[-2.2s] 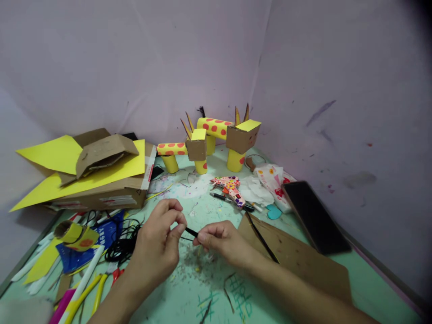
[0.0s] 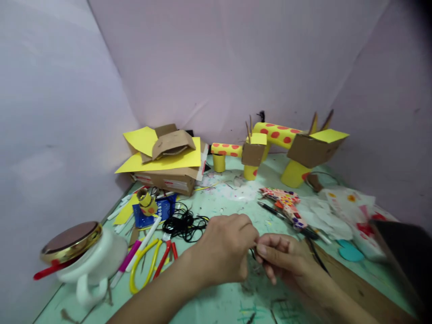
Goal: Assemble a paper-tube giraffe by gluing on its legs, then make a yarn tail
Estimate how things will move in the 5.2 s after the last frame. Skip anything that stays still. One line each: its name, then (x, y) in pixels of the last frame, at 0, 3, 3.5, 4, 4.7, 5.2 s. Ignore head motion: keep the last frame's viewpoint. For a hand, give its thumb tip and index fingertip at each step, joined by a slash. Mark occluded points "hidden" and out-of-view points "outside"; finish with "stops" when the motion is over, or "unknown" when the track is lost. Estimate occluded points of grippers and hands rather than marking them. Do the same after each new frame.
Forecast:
small bundle of black yarn strands: (256, 249) hidden hidden (237, 245) (251, 236) (256, 234)
thin roll of white tape: (323, 181) (355, 154) (411, 150) (246, 205) (238, 216) (248, 234)
left hand: (248, 248)/(254, 248) (390, 160)/(372, 156) outside/(424, 144) (261, 220)/(258, 201) (247, 222)/(243, 226) (260, 245)/(263, 240)

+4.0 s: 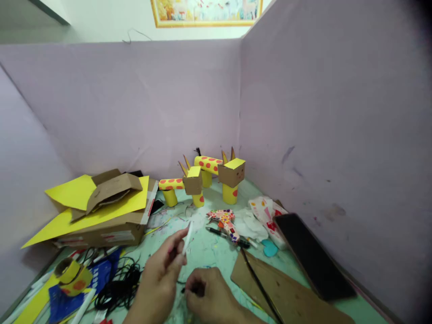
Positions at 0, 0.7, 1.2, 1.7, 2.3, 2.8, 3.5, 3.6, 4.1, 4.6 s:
small bundle of black yarn strands: (185, 289) (187, 274) (190, 269) (194, 264) (191, 274) (189, 286) (190, 283) stops
thin roll of white tape: (187, 239) (180, 253) (189, 269) (188, 262) (185, 267) (187, 276) (186, 276) (187, 272) (187, 275) (182, 271)
left hand: (186, 254)/(188, 235) (180, 260)/(181, 264) (190, 281)/(196, 273) (175, 270)/(178, 278) (174, 276)/(177, 280) (180, 283)/(185, 286) (179, 283)/(182, 287) (176, 278)/(180, 281) (178, 282)/(183, 285) (175, 261)/(180, 271)
right hand: (178, 304)/(178, 297) (195, 261)/(196, 266) (195, 279)/(189, 282) (203, 256)/(204, 259) (196, 275)/(199, 279) (192, 295)/(191, 300) (192, 289)/(193, 294) (195, 283)/(197, 286) (194, 285)/(194, 291) (189, 280)/(195, 281)

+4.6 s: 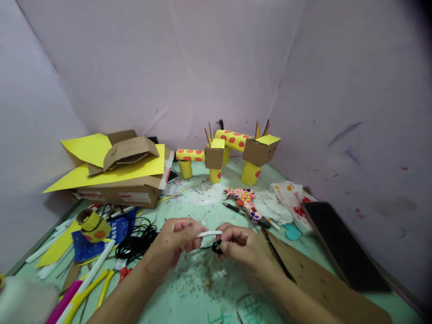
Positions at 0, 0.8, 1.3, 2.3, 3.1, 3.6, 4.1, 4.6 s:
small bundle of black yarn strands: (216, 247) (216, 245) (218, 251) (219, 245) (217, 246) (218, 256) (223, 261) (225, 253)
thin roll of white tape: (209, 237) (193, 223) (196, 226) hidden hidden hidden hidden (212, 242)
left hand: (204, 226)/(207, 237) (206, 232)/(202, 246) (208, 239)/(208, 253) (205, 232)/(201, 249) (212, 243)/(206, 261) (213, 243)/(210, 263) (218, 252)/(211, 269) (211, 241)/(204, 255)
right hand: (217, 246)/(222, 248) (224, 243)/(221, 247) (220, 255)/(215, 255) (219, 239)/(222, 245) (214, 244)/(216, 249) (217, 255)/(212, 250) (220, 248)/(220, 259) (223, 236)/(224, 247)

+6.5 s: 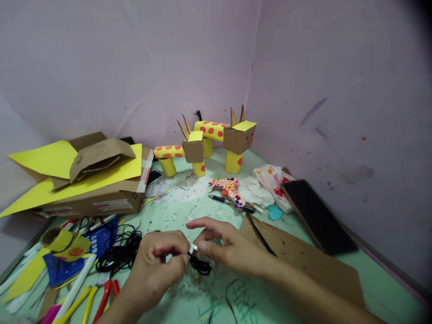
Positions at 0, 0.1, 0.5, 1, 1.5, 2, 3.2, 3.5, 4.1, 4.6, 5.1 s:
small bundle of black yarn strands: (198, 264) (201, 270) (199, 270) (199, 264) (195, 255) (191, 235) (203, 247) (199, 251) (202, 247) (199, 252) (202, 259)
thin roll of white tape: (202, 256) (204, 261) (196, 235) (204, 242) (224, 248) (210, 259) (206, 282) (206, 279) (207, 276) (205, 282) (202, 282)
left hand: (184, 257)/(182, 273) (187, 263)/(185, 280) (186, 262)/(192, 278) (188, 262)/(197, 280) (183, 247)/(188, 259) (180, 236)/(184, 247) (196, 245)/(192, 255) (200, 239)/(199, 249) (204, 240)/(200, 252) (203, 243)/(197, 253) (203, 252)/(206, 250)
right hand: (195, 249)/(186, 230) (194, 254)/(183, 233) (200, 250)/(186, 226) (213, 252)/(182, 227) (213, 240)/(204, 241) (201, 261)/(185, 259) (196, 253)/(189, 245) (201, 244)/(197, 245) (202, 238)/(198, 244) (198, 241)/(199, 244) (199, 250)/(205, 253)

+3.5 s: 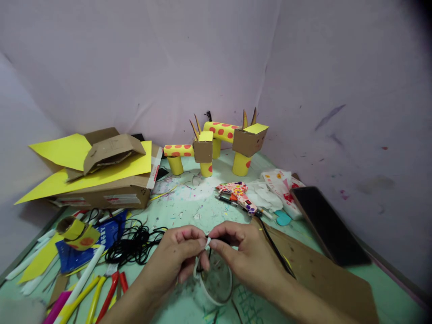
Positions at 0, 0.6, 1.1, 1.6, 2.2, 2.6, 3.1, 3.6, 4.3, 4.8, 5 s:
small bundle of black yarn strands: (208, 250) (211, 246) (209, 251) (213, 258) (208, 260) (210, 257) (208, 257) (206, 257) (212, 255) (211, 244) (209, 246)
thin roll of white tape: (215, 278) (217, 275) (216, 281) (213, 280) (212, 277) (212, 277) (211, 276) (213, 278) (210, 304) (204, 282) (204, 284)
left hand: (210, 238)/(208, 248) (214, 239)/(209, 251) (214, 242)/(207, 252) (214, 251)/(216, 249) (210, 244)/(207, 255) (206, 245)/(200, 245) (206, 245)/(205, 256) (206, 248)/(207, 256) (210, 254)/(208, 253) (203, 234)/(201, 235) (202, 231)/(199, 232)
right hand: (210, 243)/(206, 244) (212, 237)/(207, 243) (210, 240)/(209, 242) (211, 248)/(214, 252) (207, 245)/(201, 247) (202, 243)/(206, 245) (201, 243)/(204, 243) (209, 241)/(207, 246) (212, 245)/(210, 252) (219, 222)/(210, 216) (219, 227)/(208, 222)

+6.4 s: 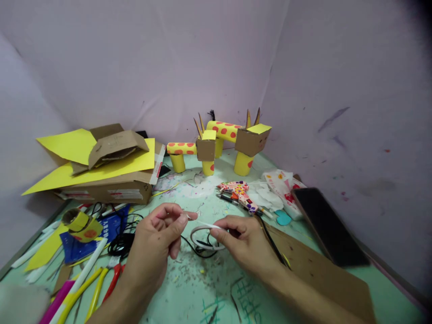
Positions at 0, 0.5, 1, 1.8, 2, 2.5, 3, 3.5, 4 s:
small bundle of black yarn strands: (205, 247) (205, 245) (203, 247) (204, 248) (205, 247) (204, 247) (207, 245) (207, 240) (214, 245)
thin roll of white tape: (207, 239) (210, 233) (207, 224) (207, 229) (237, 198) (258, 165) stops
left hand: (192, 215)/(181, 217) (188, 216)/(185, 221) (191, 213)/(183, 229) (193, 223)/(186, 221) (194, 218)/(187, 221) (193, 218)/(186, 217) (203, 248)/(209, 247) (202, 232)/(202, 238) (207, 233)/(202, 225)
right hand: (211, 230)/(208, 236) (217, 218)/(217, 228) (218, 227)/(213, 232) (220, 230)/(217, 239) (251, 190)/(249, 198) (280, 154)/(282, 148) (221, 226)/(215, 226) (219, 233)/(215, 227) (220, 240)/(223, 243)

